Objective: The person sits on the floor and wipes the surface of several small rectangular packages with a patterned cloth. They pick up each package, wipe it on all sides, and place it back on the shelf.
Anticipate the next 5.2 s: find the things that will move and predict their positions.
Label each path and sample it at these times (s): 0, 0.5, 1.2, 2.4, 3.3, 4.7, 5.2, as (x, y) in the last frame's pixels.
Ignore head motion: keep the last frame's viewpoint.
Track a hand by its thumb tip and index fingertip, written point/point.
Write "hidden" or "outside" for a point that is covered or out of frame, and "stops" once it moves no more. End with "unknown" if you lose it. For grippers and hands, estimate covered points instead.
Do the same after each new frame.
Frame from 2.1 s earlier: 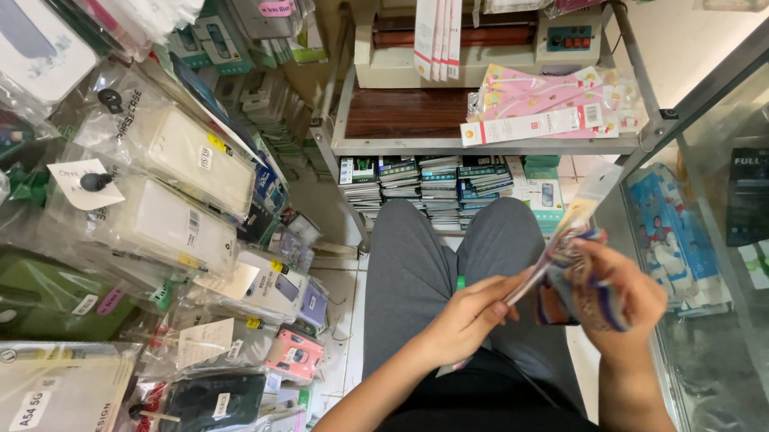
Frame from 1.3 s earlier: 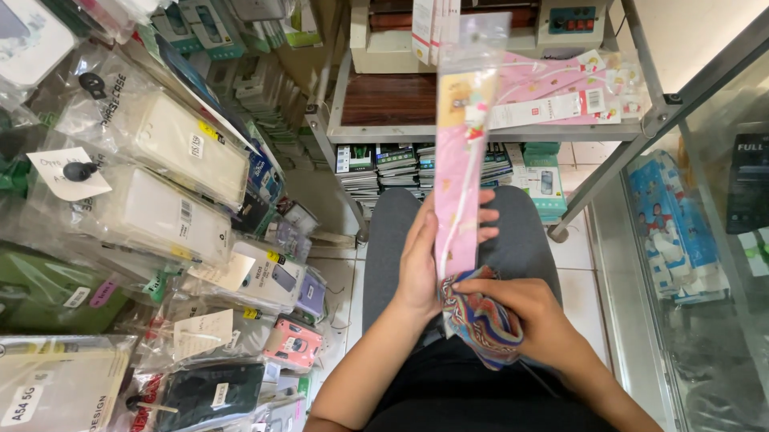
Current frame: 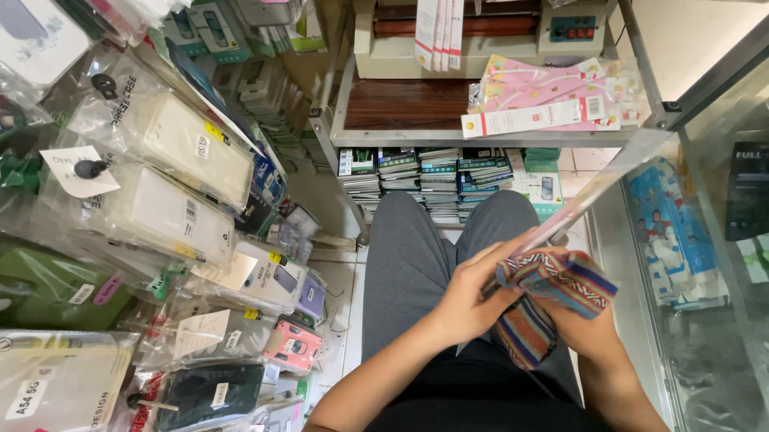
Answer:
striped patterned cloth: (543, 298) (534, 300) (518, 262) (468, 324) (600, 232) (480, 295) (508, 350)
long pink strap package: (550, 228) (542, 228) (500, 218) (458, 195) (530, 237) (472, 199) (409, 197)
left hand: (523, 289)/(533, 238) (508, 277)/(522, 249) (476, 257)/(499, 225) (429, 222)/(467, 194) (490, 281)/(513, 251) (442, 232)/(471, 199) (387, 198)/(422, 177)
right hand: (528, 292)/(532, 271) (533, 292)/(534, 261) (500, 264)/(515, 225) (456, 330)/(451, 283) (575, 219)/(587, 202) (459, 292)/(460, 256) (497, 347)/(477, 319)

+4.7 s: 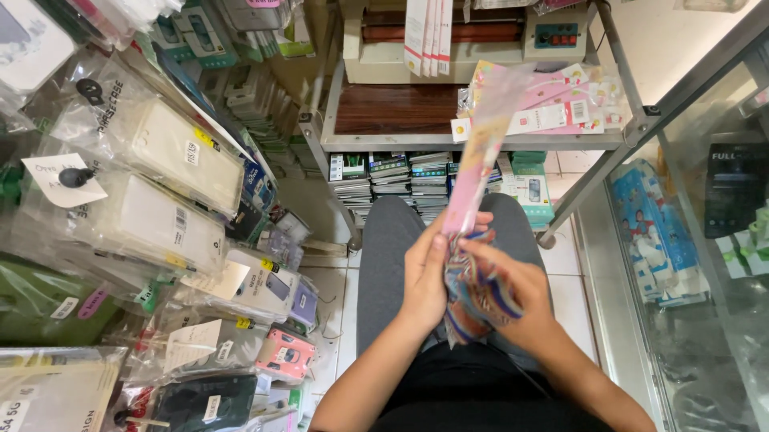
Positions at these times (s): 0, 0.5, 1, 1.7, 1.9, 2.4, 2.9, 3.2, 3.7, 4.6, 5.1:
striped patterned cloth: (478, 294) (507, 349) (493, 319) (539, 283) (619, 254) (629, 230) (640, 239) (647, 236) (652, 231) (509, 263) (573, 236)
long pink strap package: (470, 198) (406, 197) (478, 224) (517, 227) (533, 236) (550, 243) (542, 285) (542, 285) (545, 284) (480, 252) (484, 258)
left hand: (440, 231)/(469, 198) (384, 199)/(418, 177) (467, 228)/(461, 180) (496, 284)/(510, 235) (496, 285)/(516, 250) (494, 290)/(520, 269) (511, 306)/(526, 302) (505, 311)/(519, 313) (499, 316)/(515, 319) (454, 287)/(462, 242) (466, 285)/(472, 246)
right hand: (458, 291)/(458, 256) (496, 346)/(475, 319) (480, 317)/(483, 276) (520, 280)/(540, 239) (599, 246)/(664, 236) (618, 281)/(605, 248) (620, 244)/(616, 224) (629, 235)/(621, 215) (652, 226)/(636, 207) (499, 283)/(501, 255) (564, 232)/(565, 219)

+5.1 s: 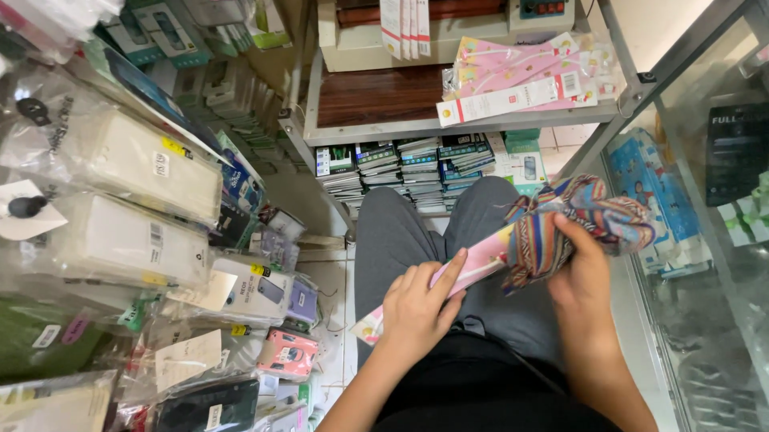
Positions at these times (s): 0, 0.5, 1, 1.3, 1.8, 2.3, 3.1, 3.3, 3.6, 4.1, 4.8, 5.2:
striped patterned cloth: (571, 226) (592, 199) (483, 214) (479, 214) (478, 210) (477, 206) (485, 213) (487, 212) (486, 211) (496, 221) (540, 239) (531, 241)
long pink strap package: (475, 264) (443, 212) (531, 52) (535, 73) stops
long pink strap package: (390, 24) (390, 24) (390, 24) (390, 24) (390, 24) (390, 24) outside outside outside (288, 193) (408, 271) (492, 206)
left hand: (458, 290)/(462, 249) (434, 233)/(430, 195) (518, 76)/(538, 24) (533, 107)/(542, 69) (510, 92)/(516, 52) outside outside outside outside (345, 259)/(338, 175) (493, 280)/(476, 216) (510, 258)/(502, 206)
right hand: (560, 222)/(561, 207) (588, 191)/(586, 199) (474, 215)/(488, 189) (475, 216)/(487, 189) (472, 209)/(486, 186) (473, 207)/(486, 185) (481, 211)/(497, 188) (485, 211)/(499, 190) (476, 210)/(494, 191) (493, 215)/(508, 203) (536, 239)/(540, 220) (522, 227)/(525, 214)

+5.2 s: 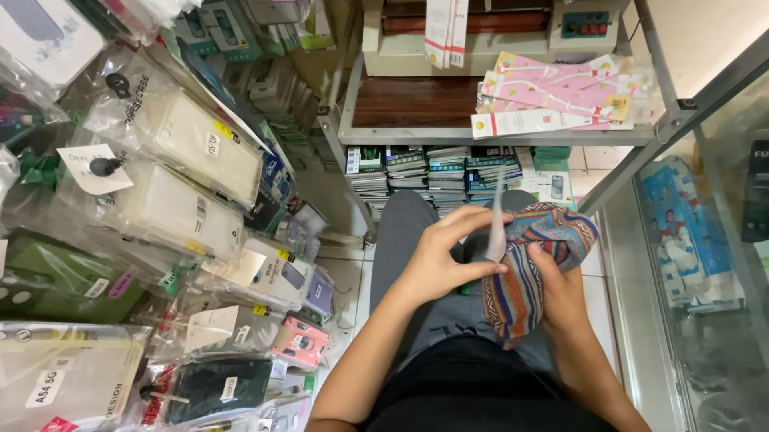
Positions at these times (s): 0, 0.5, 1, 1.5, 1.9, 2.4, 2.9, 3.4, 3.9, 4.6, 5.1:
striped patterned cloth: (535, 262) (514, 262) (552, 254) (521, 262) (548, 248) (492, 294) (535, 284) (521, 298) (515, 298) (492, 301) (515, 282)
long pink strap package: (497, 222) (459, 235) (395, 210) (463, 211) (460, 145) (492, 159) (547, 189) (559, 175) (487, 172) (458, 204) (489, 216)
left hand: (507, 273)/(504, 221) (491, 274)/(483, 221) (478, 258)/(468, 214) (506, 268)/(497, 227) (459, 232)/(457, 187) (468, 239)/(469, 188) (511, 280)/(513, 215) (512, 271)/(505, 193) (487, 267)/(476, 193) (460, 281)/(456, 208) (475, 300)/(477, 225)
right hand: (526, 247)/(531, 234) (500, 253)/(513, 228) (539, 244)/(547, 230) (508, 249)/(512, 231) (543, 236)/(560, 220) (485, 289)/(488, 259) (520, 260)/(537, 244) (529, 261)/(517, 257) (509, 293)/(509, 252) (487, 313)/(479, 273) (499, 296)/(501, 253)

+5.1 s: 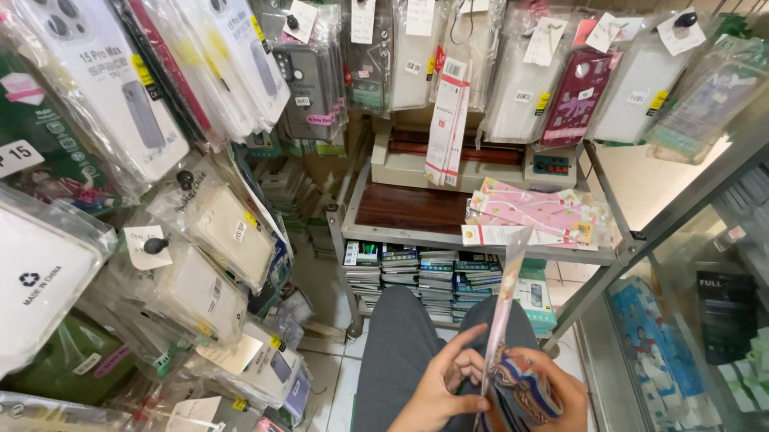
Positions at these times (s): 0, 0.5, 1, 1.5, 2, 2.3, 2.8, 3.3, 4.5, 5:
striped patterned cloth: (524, 391) (481, 400) (514, 418) (490, 426) (558, 404) (564, 385) (534, 370) (568, 370) (660, 352) (551, 359)
long pink strap package: (500, 322) (455, 307) (508, 348) (448, 294) (544, 353) (505, 315) (548, 355) (564, 373) (537, 424) (552, 363)
left hand: (489, 408)/(486, 329) (456, 382)/(443, 310) (481, 417)/(491, 356) (462, 390)/(462, 331) (515, 430)/(520, 377) (495, 415)/(506, 368) outside/(512, 399) outside/(521, 414) outside (496, 407)/(511, 390)
right hand: (509, 407)/(509, 359) (476, 409)/(466, 380) (507, 405)/(511, 372) outside/(481, 384) (539, 375)/(546, 357) (562, 374)/(555, 353) outside/(541, 376) (552, 389)/(563, 358) (659, 353)/(633, 333) (546, 389)/(531, 354)

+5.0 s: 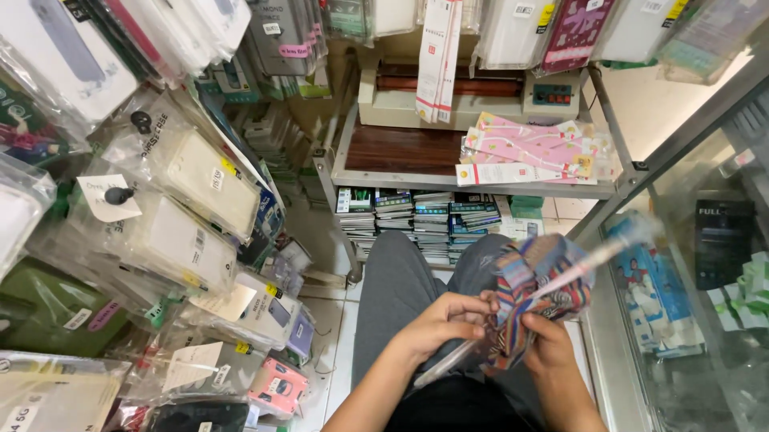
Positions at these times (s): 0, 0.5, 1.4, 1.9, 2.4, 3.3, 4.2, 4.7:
striped patterned cloth: (535, 294) (592, 281) (516, 294) (501, 327) (518, 297) (508, 304) (612, 285) (514, 300)
long pink strap package: (535, 298) (521, 321) (380, 253) (442, 288) (597, 225) (574, 247) (593, 262) (560, 217)
left hand: (479, 340)/(494, 324) (471, 367)/(490, 349) (439, 324)/(435, 267) (451, 351)/(447, 295) (478, 319)/(459, 320) (477, 305)/(462, 314) (474, 316)/(467, 321) (463, 297)/(454, 307)
right hand: (528, 322)/(516, 290) (584, 282)/(565, 274) (512, 323)/(509, 291) (469, 350)/(461, 338) (502, 294)/(489, 296) (492, 306)/(484, 303) (605, 270)/(589, 262) (507, 303)/(495, 300)

